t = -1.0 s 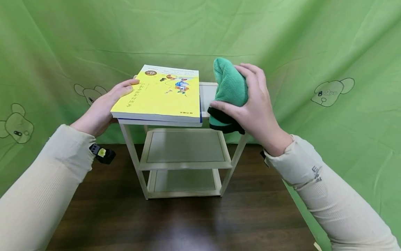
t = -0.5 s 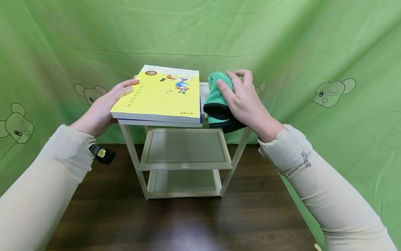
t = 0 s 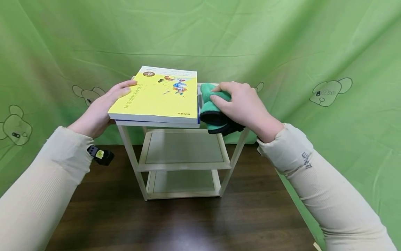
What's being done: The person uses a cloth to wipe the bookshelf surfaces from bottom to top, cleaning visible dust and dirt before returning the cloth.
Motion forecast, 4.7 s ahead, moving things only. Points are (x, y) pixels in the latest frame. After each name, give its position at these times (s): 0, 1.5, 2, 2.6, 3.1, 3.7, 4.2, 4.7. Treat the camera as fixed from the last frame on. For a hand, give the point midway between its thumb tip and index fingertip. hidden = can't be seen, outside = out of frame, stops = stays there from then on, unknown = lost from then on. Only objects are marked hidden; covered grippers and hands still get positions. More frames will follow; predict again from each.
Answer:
green cloth with black trim: (218, 108) (209, 96) (209, 96) (210, 100) (215, 107) (217, 107) (215, 99) (215, 93)
right hand: (217, 95) (212, 92) (208, 88) (218, 98) (213, 109) (220, 102) (225, 98) (221, 92)

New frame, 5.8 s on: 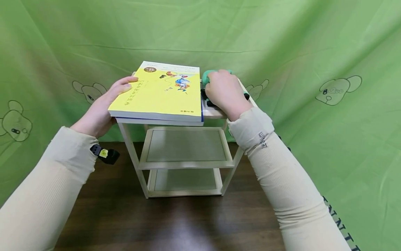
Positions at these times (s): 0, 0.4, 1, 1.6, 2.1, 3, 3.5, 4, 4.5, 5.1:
green cloth with black trim: (213, 86) (211, 85) (210, 89) (211, 94) (213, 99) (212, 97) (210, 89) (209, 89) (211, 94) hidden
right hand: (217, 84) (213, 86) (217, 89) (214, 94) (216, 94) (214, 94) (216, 91) (217, 89) (217, 94) unknown

